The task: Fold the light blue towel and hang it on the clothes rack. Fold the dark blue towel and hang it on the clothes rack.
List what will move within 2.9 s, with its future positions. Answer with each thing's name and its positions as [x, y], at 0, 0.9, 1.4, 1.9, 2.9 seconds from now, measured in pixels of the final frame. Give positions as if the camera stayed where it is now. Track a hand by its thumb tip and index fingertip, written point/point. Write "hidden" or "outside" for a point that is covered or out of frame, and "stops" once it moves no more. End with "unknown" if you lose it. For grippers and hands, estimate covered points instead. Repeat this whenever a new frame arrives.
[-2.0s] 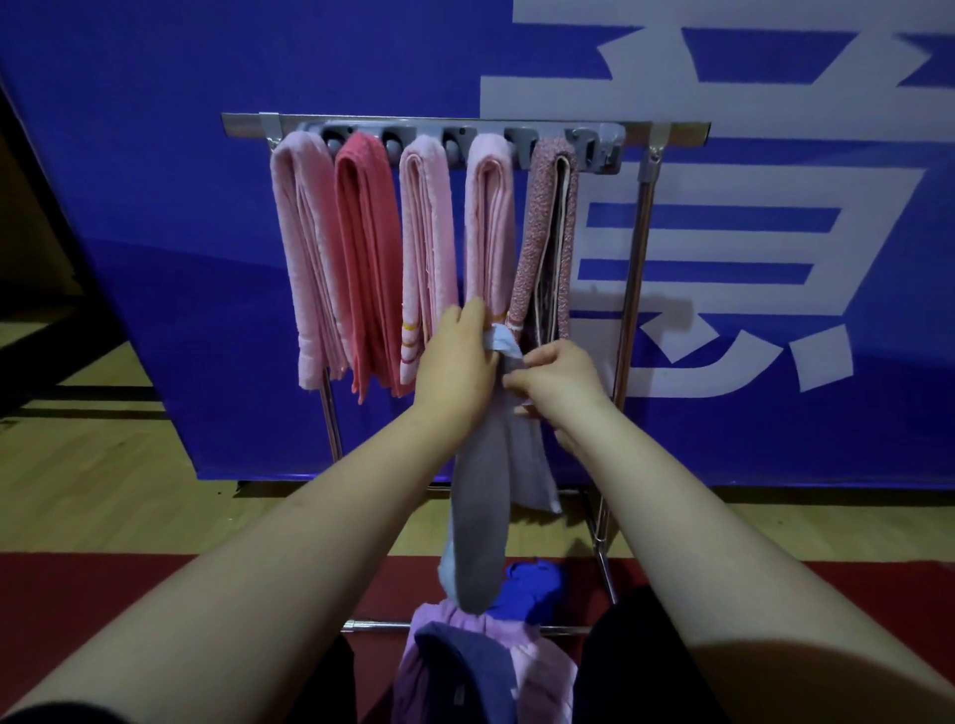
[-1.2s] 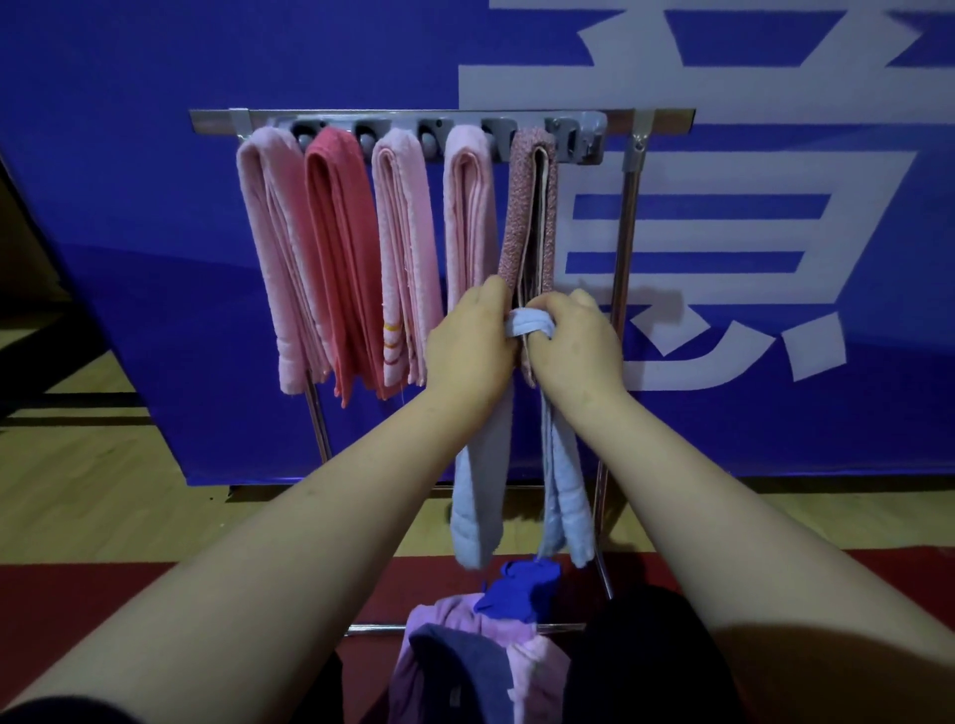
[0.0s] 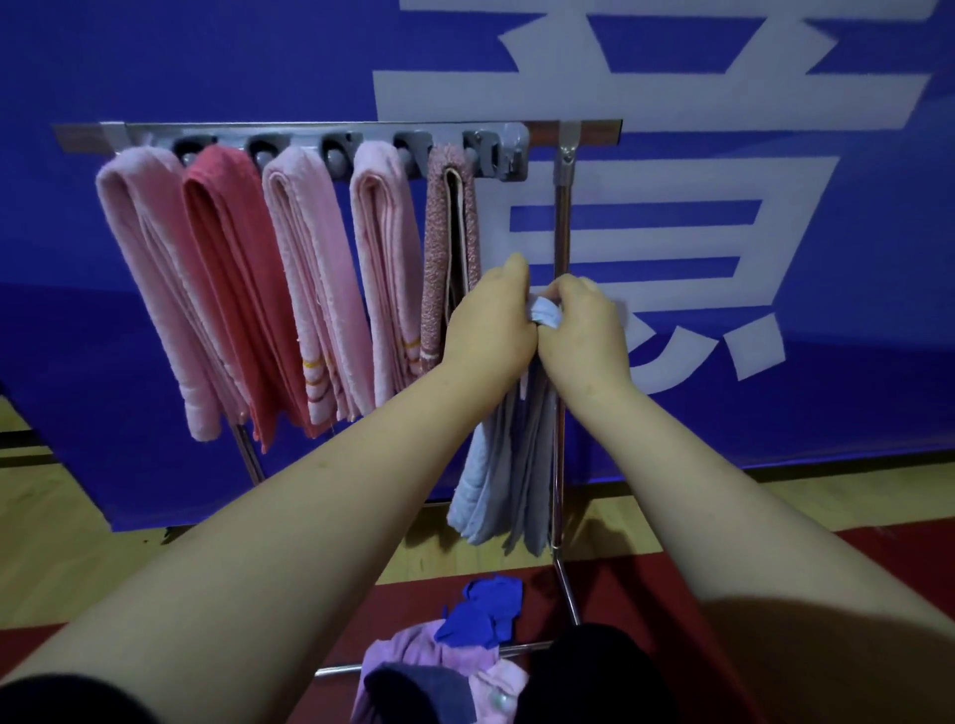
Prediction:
light blue towel: [510, 425] [525, 238] [519, 269] [513, 279] [517, 262]
left hand: [535, 303]/[519, 302] [511, 114]/[518, 85] [499, 164]/[504, 148] [517, 188]/[504, 171] [507, 397]/[508, 385]
right hand: [540, 305]/[542, 312] [569, 116]/[556, 111] [553, 155]/[541, 156] [542, 178]/[540, 181] [519, 386]/[520, 380]

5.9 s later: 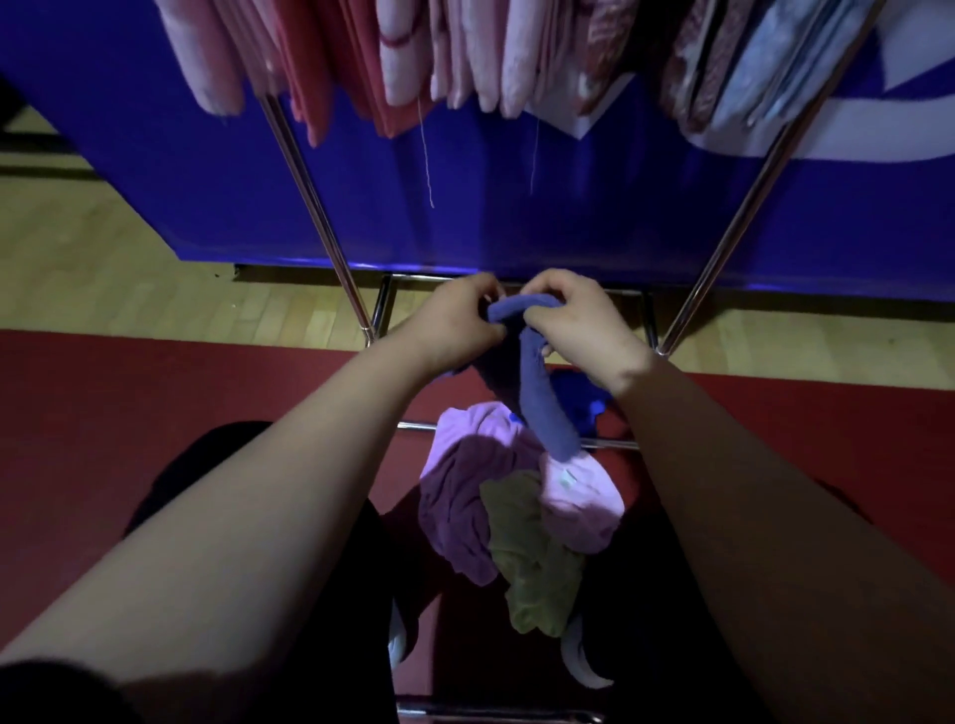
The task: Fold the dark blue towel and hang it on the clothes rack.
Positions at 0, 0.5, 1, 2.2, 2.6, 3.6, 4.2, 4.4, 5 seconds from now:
dark blue towel: [530, 366] [529, 292] [535, 327] [510, 317] [487, 334] [500, 340] [501, 342] [514, 339] [527, 315]
left hand: [495, 328]/[503, 312] [507, 285]/[516, 283] [465, 295]/[469, 291] [502, 266]/[494, 276] [479, 280]/[475, 284] [448, 294]/[460, 285] [449, 295]/[481, 295] [454, 284]/[477, 288] [477, 273]/[468, 271]
right hand: [533, 317]/[519, 307] [507, 319]/[525, 259] [549, 241]/[548, 243] [549, 275]/[520, 280] [488, 320]/[501, 314] [541, 326]/[550, 317] [544, 317]/[535, 312] [551, 309]/[548, 305] [562, 278]/[577, 275]

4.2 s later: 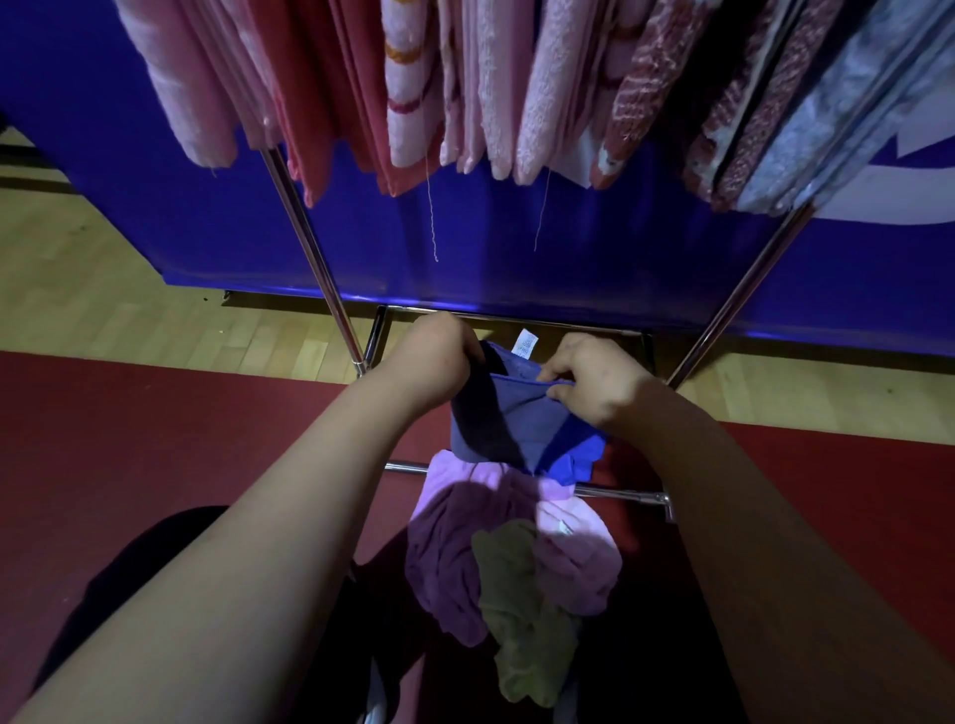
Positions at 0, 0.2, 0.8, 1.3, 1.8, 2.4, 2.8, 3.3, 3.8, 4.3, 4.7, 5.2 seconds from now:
dark blue towel: [504, 415] [519, 413] [533, 389] [533, 394] [550, 400] [519, 386] [539, 395] [530, 383] [531, 338] [545, 364] [540, 378] [529, 377]
left hand: [450, 359]/[484, 357] [456, 347]/[480, 349] [481, 335]/[471, 332] [490, 334]/[464, 325] [501, 348]/[529, 332] [518, 332]/[525, 313] [511, 342]/[516, 322] [505, 352]/[522, 315] [535, 398]/[529, 336] [577, 397]/[571, 352] [553, 333]/[569, 339] [523, 296]/[547, 311]
right hand: [549, 382]/[540, 375] [558, 375]/[554, 369] [571, 344]/[587, 342] [564, 355]/[588, 348] [565, 320]/[583, 330] [536, 329]/[541, 334] [527, 330]/[526, 335] [555, 334]/[548, 323] [569, 288]/[571, 275] [614, 271]/[587, 244] [616, 261]/[588, 261] [551, 303]/[537, 294]

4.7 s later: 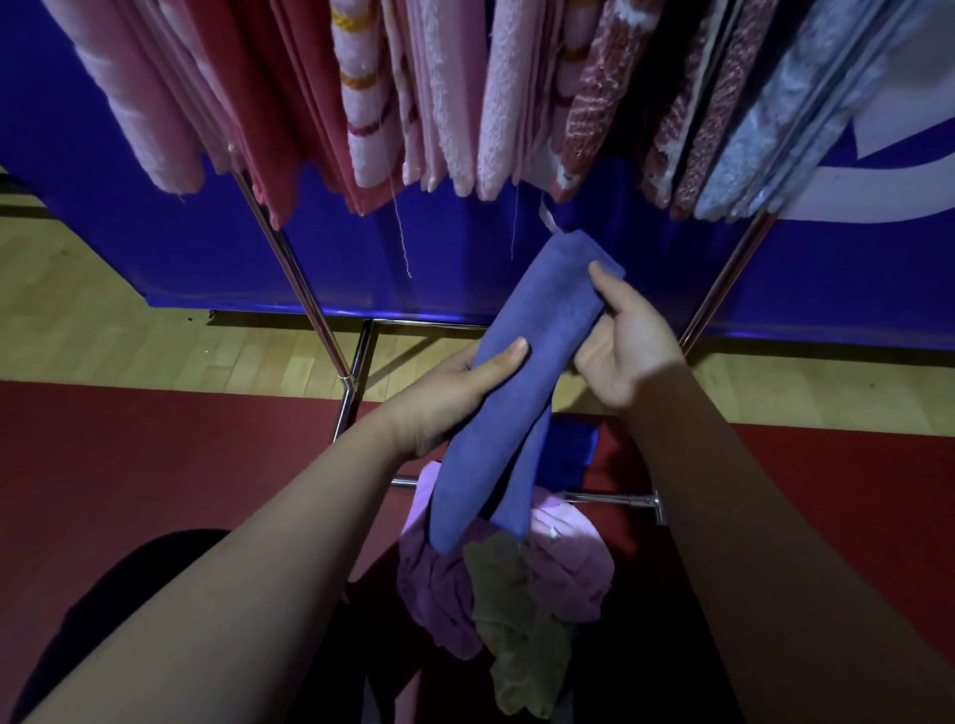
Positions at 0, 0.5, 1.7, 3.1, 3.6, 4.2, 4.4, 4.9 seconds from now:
dark blue towel: [515, 388] [505, 387] [516, 340] [516, 373] [488, 362] [509, 395] [517, 391] [494, 395]
left hand: [524, 343]/[542, 348] [494, 308]/[520, 322] [481, 344]/[472, 288] [438, 295]/[432, 273] [437, 297]/[433, 293] [461, 350]/[475, 342] [471, 358]/[510, 342] [495, 356]/[500, 323]
right hand: [584, 270]/[558, 271] [523, 313]/[510, 305] [549, 304]/[543, 327] [559, 306]/[566, 300] [542, 315]/[545, 325] [545, 319]/[547, 345] [554, 317]/[553, 341] [505, 343]/[503, 346]

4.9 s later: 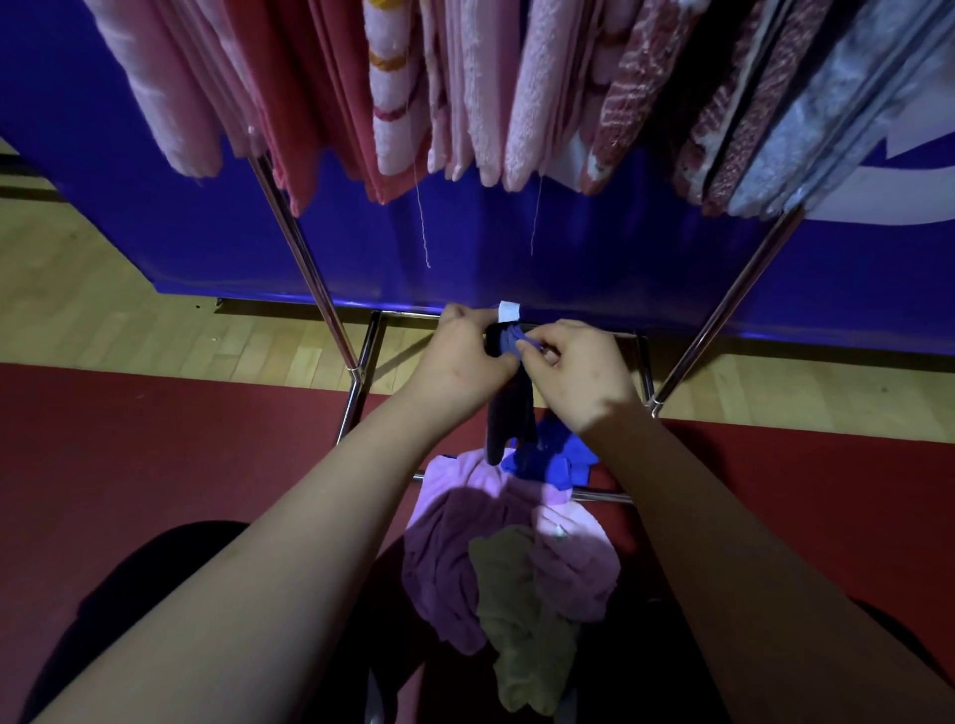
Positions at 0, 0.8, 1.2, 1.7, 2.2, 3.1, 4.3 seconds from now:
dark blue towel: [510, 391] [507, 397] [507, 366] [501, 363] [496, 371] [494, 152] hidden
left hand: [513, 351]/[518, 317] [494, 336]/[482, 313] [515, 375]/[507, 338] [515, 340]/[506, 327] [513, 315]/[498, 315] [471, 303]/[418, 230] unknown
right hand: [523, 339]/[521, 342] [520, 348]/[519, 339] [543, 313]/[533, 296] [527, 351]/[506, 338] [518, 355]/[497, 354] [499, 156]/[514, 179] unknown

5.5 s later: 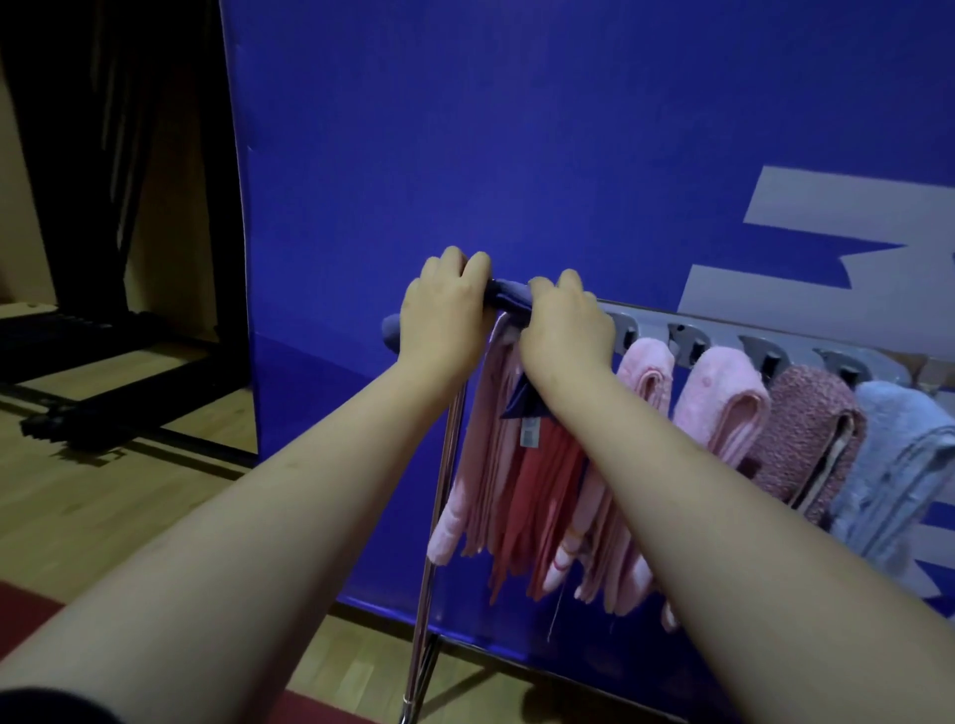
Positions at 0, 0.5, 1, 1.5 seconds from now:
dark blue towel: [507, 299] [509, 316] [507, 327] [510, 333]
left hand: [474, 300]/[469, 288] [483, 327]/[472, 320] [468, 377]/[464, 377] [500, 408]/[501, 386]
right hand: [545, 319]/[542, 296] [541, 347]/[548, 312] [513, 399]/[534, 350] [499, 415]/[515, 391]

